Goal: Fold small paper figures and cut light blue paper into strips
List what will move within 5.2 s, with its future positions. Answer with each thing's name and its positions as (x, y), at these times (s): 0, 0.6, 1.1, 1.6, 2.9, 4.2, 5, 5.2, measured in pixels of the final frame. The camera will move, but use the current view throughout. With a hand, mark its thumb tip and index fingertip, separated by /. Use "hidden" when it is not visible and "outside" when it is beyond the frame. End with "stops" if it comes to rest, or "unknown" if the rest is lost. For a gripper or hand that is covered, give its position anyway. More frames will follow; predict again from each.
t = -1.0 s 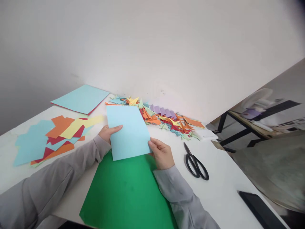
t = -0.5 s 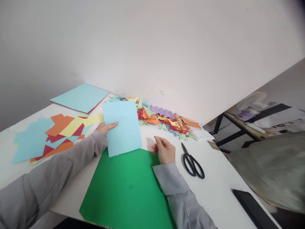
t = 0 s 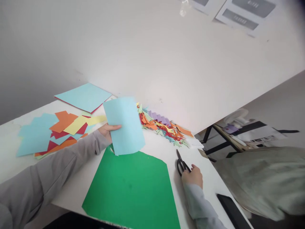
black scissors: (182, 164) (179, 158) (156, 145) (151, 154) (147, 155) (150, 155) stops
light blue paper sheet: (124, 126) (127, 128) (122, 125) (117, 122) hidden (124, 124) (122, 121) (122, 121)
right hand: (185, 169)/(192, 164) (177, 156)/(180, 153) (162, 139)/(151, 136) (158, 146)/(131, 144) (151, 145)/(128, 149) (159, 142)/(144, 133) (157, 146)/(138, 139) (155, 146)/(136, 141)

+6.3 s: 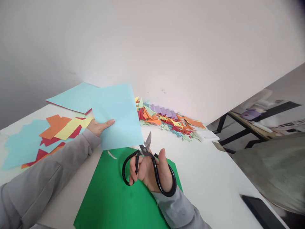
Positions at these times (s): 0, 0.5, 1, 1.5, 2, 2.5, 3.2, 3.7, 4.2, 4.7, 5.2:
light blue paper sheet: (117, 117) (117, 117) (115, 115) (115, 118) (116, 118) (118, 122) (116, 120) (121, 127) (119, 125) (122, 130) (123, 132)
left hand: (115, 119)/(109, 111) (115, 119)/(110, 112) (113, 119)/(108, 112) (113, 120)/(110, 113) (113, 120)/(110, 115) (116, 124)/(114, 116) (115, 122)/(112, 118) (119, 127)/(116, 119) (117, 125)/(114, 121) (121, 131)/(118, 124) (121, 132)/(120, 126)
right hand: (163, 147)/(135, 164) (166, 147)/(139, 158) (166, 146)/(137, 147) (156, 145)/(132, 142) (163, 144)/(136, 139) (158, 144)/(131, 144) (161, 142)/(136, 144) (159, 143)/(134, 141) (162, 141)/(139, 135) (160, 142)/(136, 141) (161, 141)/(138, 137)

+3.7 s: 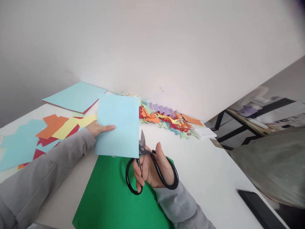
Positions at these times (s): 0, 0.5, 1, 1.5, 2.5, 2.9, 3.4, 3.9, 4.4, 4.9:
black scissors: (149, 160) (150, 157) (149, 157) (151, 156) (153, 158) (154, 158) (154, 156) (154, 157) (155, 153) (151, 149)
light blue paper sheet: (119, 126) (117, 124) (120, 129) (121, 131) (120, 138) (120, 139) (120, 136) (121, 143) (119, 144) (117, 147)
left hand: (116, 126)/(114, 118) (115, 124)/(112, 120) (118, 129)/(116, 123) (119, 130)/(118, 125) (117, 127)/(117, 122) (117, 127)/(118, 123) (117, 126)/(116, 121) (120, 130)/(119, 124) (119, 131)/(119, 125) (118, 131)/(118, 129)
right hand: (156, 140)/(132, 139) (159, 139)/(137, 133) (157, 140)/(134, 139) (158, 139)/(136, 135) (160, 139)/(134, 138) (160, 139)/(134, 138) (162, 138)/(135, 137) (162, 138)/(133, 144) (162, 137)/(135, 139) (158, 135)/(133, 136)

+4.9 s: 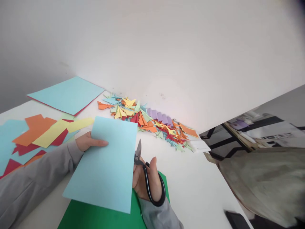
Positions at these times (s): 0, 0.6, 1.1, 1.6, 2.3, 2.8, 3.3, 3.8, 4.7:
black scissors: (144, 170) (147, 173) (148, 174) (148, 175) (148, 175) (149, 174) (149, 174) stops
light blue paper sheet: (108, 162) (112, 165) (112, 167) (112, 169) (111, 168) (110, 163) (113, 173) (112, 177) (112, 177)

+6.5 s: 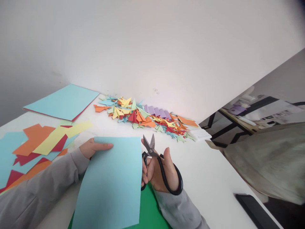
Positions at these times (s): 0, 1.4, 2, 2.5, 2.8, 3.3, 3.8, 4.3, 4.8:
light blue paper sheet: (112, 181) (110, 178) (109, 173) (108, 173) (107, 174) (107, 183) (108, 183) (107, 184) (110, 183)
left hand: (114, 145)/(114, 143) (112, 148)/(111, 140) (110, 145)/(109, 138) (110, 145)/(109, 137) (110, 145)/(109, 138) (113, 150)/(113, 143) (113, 143)/(112, 144) (112, 151)/(113, 143) (114, 144)/(113, 143)
right hand: (167, 145)/(142, 138) (164, 149)/(135, 143) (163, 148)/(134, 144) (161, 149)/(133, 147) (159, 149)/(133, 148) (162, 149)/(134, 147) (162, 148)/(134, 154) (161, 150)/(135, 148) (160, 150)/(137, 149)

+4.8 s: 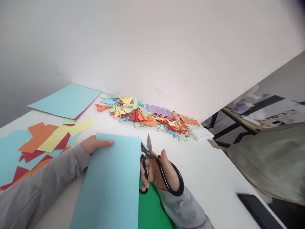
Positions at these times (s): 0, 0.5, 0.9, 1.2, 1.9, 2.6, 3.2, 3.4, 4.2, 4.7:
black scissors: (155, 163) (155, 163) (154, 163) (154, 163) (162, 159) (172, 157) (195, 169) (194, 169) (206, 179) (206, 179)
light blue paper sheet: (112, 181) (112, 180) (111, 180) (111, 180) (111, 179) (110, 179) (112, 171) (114, 171) (131, 161) (131, 163)
light blue paper sheet: hidden hidden hidden hidden hidden (107, 183) (106, 175) (109, 170) (96, 140) (91, 128)
right hand: (161, 149)/(138, 148) (162, 149)/(139, 149) (162, 149)/(138, 150) (162, 148)/(138, 149) (173, 144)/(145, 138) (173, 143)/(169, 141) (190, 164)/(198, 162) (192, 166)/(198, 164) (150, 147)/(154, 158) (150, 147)/(154, 158)

